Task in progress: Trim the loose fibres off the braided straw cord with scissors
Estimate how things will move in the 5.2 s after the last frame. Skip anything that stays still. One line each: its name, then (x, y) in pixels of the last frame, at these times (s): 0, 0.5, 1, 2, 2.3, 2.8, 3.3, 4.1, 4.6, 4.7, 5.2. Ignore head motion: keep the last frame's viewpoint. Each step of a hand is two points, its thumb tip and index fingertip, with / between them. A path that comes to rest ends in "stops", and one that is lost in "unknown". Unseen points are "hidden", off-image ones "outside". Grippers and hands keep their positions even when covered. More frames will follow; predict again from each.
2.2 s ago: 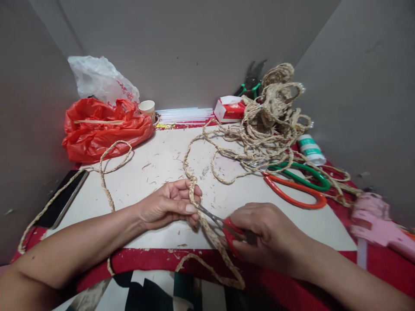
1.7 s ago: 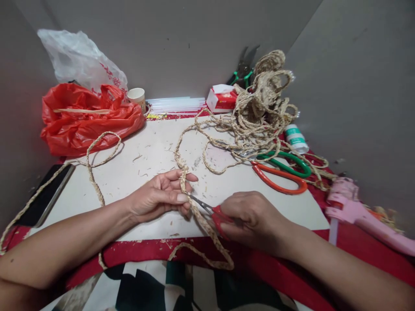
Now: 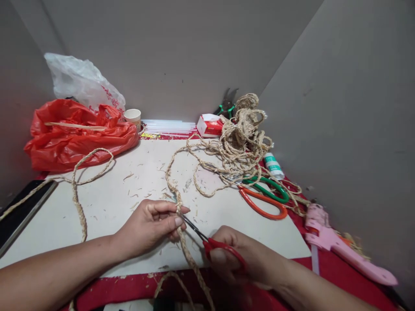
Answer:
small red-handled scissors: (207, 242) (210, 240) (211, 237) (214, 234) (211, 234) (210, 235) (210, 235) (213, 233) (212, 234) (211, 233) (212, 230)
left hand: (185, 221)/(188, 213) (185, 221)/(189, 213) (186, 223)/(191, 216) (180, 208)/(188, 210) (180, 210)/(186, 206) (185, 216)/(188, 201) (185, 219)/(189, 199) (185, 222)/(187, 199) (188, 225)/(188, 197) stops
right hand: (211, 255)/(232, 279) (218, 248)/(232, 273) (216, 241)/(235, 269) (226, 241)/(240, 270) (218, 238)/(238, 269) (217, 239)/(234, 266) (219, 238)/(237, 269) (223, 237)/(240, 270) (220, 237)/(237, 265) (221, 238)/(237, 266) (220, 231)/(238, 262)

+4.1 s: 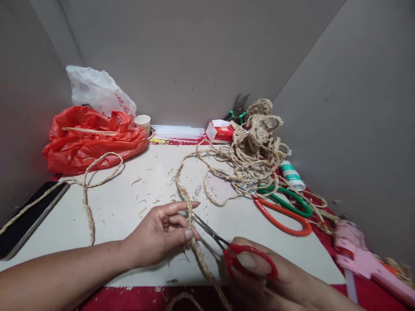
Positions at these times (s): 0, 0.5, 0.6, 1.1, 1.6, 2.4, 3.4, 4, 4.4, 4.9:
small red-handled scissors: (226, 247) (225, 247) (224, 247) (225, 243) (225, 244) (225, 229) (212, 247) (210, 243) (219, 238) (215, 237)
left hand: (195, 232)/(197, 207) (199, 236)/(199, 205) (197, 233)/(197, 203) (197, 237)/(198, 202) (197, 239)/(199, 203) (194, 223)/(194, 198) (193, 224)/(195, 199) (198, 231)/(200, 210) (196, 230)/(198, 208) (191, 223)/(193, 198)
right hand: (240, 252)/(259, 293) (236, 252)/(255, 287) (237, 254)/(255, 288) (235, 245)/(256, 283) (234, 244)/(258, 281) (225, 237)/(245, 270) (216, 263)/(230, 274) (218, 256)/(230, 264) (219, 247)/(236, 265) (218, 256)/(235, 264)

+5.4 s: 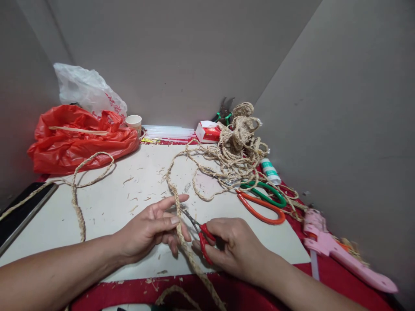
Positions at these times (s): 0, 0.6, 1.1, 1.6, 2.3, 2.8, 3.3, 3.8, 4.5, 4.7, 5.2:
small red-handled scissors: (200, 230) (199, 231) (201, 231) (207, 221) (209, 191) (193, 150) (192, 158) (201, 149) (209, 137) (199, 140) (196, 141)
braided straw cord: (178, 213) (177, 213) (178, 215) (177, 213) (167, 225) (180, 209) (170, 198) (176, 196) (177, 209) (176, 209) (170, 205)
left hand: (182, 218)/(187, 197) (181, 222)/(188, 203) (181, 220)/(189, 201) (180, 217)/(186, 201) (179, 214)/(181, 215) (172, 201)/(177, 208) (173, 203)/(172, 208) (173, 201)/(177, 213) (176, 205)/(189, 219) (172, 199)/(189, 211) (175, 206)/(183, 213)
right hand: (205, 243)/(218, 250) (201, 239)/(216, 249) (203, 241)/(217, 252) (200, 230)/(223, 246) (203, 192)/(202, 216) (193, 141)/(190, 165) (189, 147)/(188, 166) (197, 139)/(196, 161) (212, 127)/(207, 154) (202, 134)/(198, 163) (195, 138)/(190, 157)

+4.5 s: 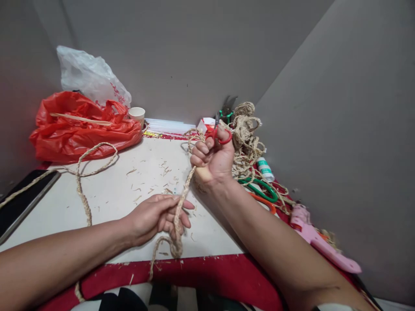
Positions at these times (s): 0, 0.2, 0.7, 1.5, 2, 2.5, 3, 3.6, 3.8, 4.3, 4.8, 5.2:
small red-handled scissors: (216, 132) (207, 134) (204, 136) (179, 147) (215, 196) (201, 207) (198, 208) (198, 210) (199, 209) (202, 206) (203, 210) (194, 227)
braided straw cord: (182, 199) (182, 199) (175, 195) (170, 189) (172, 195) (177, 196) (180, 196) (179, 196) (179, 194) (178, 196) (175, 195) (174, 200)
left hand: (180, 196)/(192, 209) (177, 190)/(192, 201) (180, 196)/(187, 203) (178, 190)/(181, 191) (178, 192)/(184, 188) (182, 196)/(185, 200) (184, 200)/(185, 206) (182, 198)/(184, 206) (182, 196)/(183, 201) (183, 200)/(176, 199) (183, 198)/(173, 199) (180, 193)/(170, 196)
right hand: (219, 122)/(213, 148) (210, 129)/(205, 156) (202, 132)/(197, 150) (172, 145)/(170, 163) (204, 207)/(210, 225) (203, 215)/(213, 220) (202, 213)/(209, 214) (201, 212)/(212, 221) (201, 212)/(215, 225) (201, 214)/(210, 222) (201, 218)/(207, 226) (197, 238)/(197, 242)

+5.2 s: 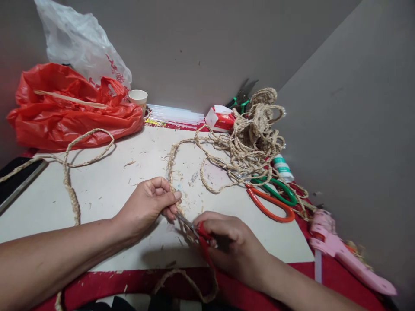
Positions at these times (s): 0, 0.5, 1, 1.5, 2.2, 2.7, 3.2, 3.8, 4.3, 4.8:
small red-handled scissors: (199, 233) (207, 218) (213, 217) (207, 219) (208, 220) (208, 224) (211, 230) stops
braided straw cord: (176, 201) (193, 211) (180, 205) (183, 210) (184, 203) (186, 206) (186, 207) (186, 202) stops
left hand: (185, 193)/(172, 196) (196, 215)/(196, 212) (189, 202)/(181, 212) (188, 217)/(185, 225) (189, 218)/(185, 226) (187, 224)/(185, 226) (185, 225)/(183, 225) (191, 217)/(184, 220) stops
right hand: (202, 247)/(202, 252) (200, 239)/(203, 242) (205, 228)/(219, 242) (212, 229)/(222, 230) (213, 228)/(220, 228) (215, 230)/(224, 234) (217, 235)/(232, 247) (216, 234)/(228, 242) (218, 235)/(233, 246) (218, 231)/(237, 249)

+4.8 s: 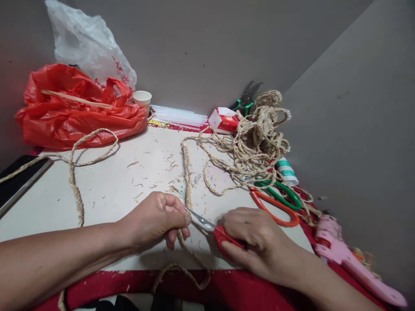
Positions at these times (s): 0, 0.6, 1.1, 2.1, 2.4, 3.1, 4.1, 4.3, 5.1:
small red-handled scissors: (215, 230) (231, 195) (272, 180) (228, 229) (216, 220) (212, 217) (216, 210) (212, 210) (215, 214)
braided straw cord: (188, 202) (198, 214) (212, 210) (188, 212) (183, 213) (187, 215) (185, 212) (187, 211) (189, 214)
left hand: (195, 220)/(186, 221) (199, 237)/(198, 225) (208, 233)/(193, 235) (195, 202)/(189, 204) (196, 203)/(193, 207) (199, 207)/(198, 229) (192, 207)/(196, 195) (196, 213)/(198, 201) (195, 225)/(201, 209)
right hand: (222, 234)/(241, 253) (227, 214)/(207, 215) (268, 187)/(237, 185) (217, 248)/(211, 248) (216, 233)/(226, 240) (217, 224)/(225, 225) (220, 216)/(234, 228) (217, 217)/(224, 219) (220, 218)/(237, 230)

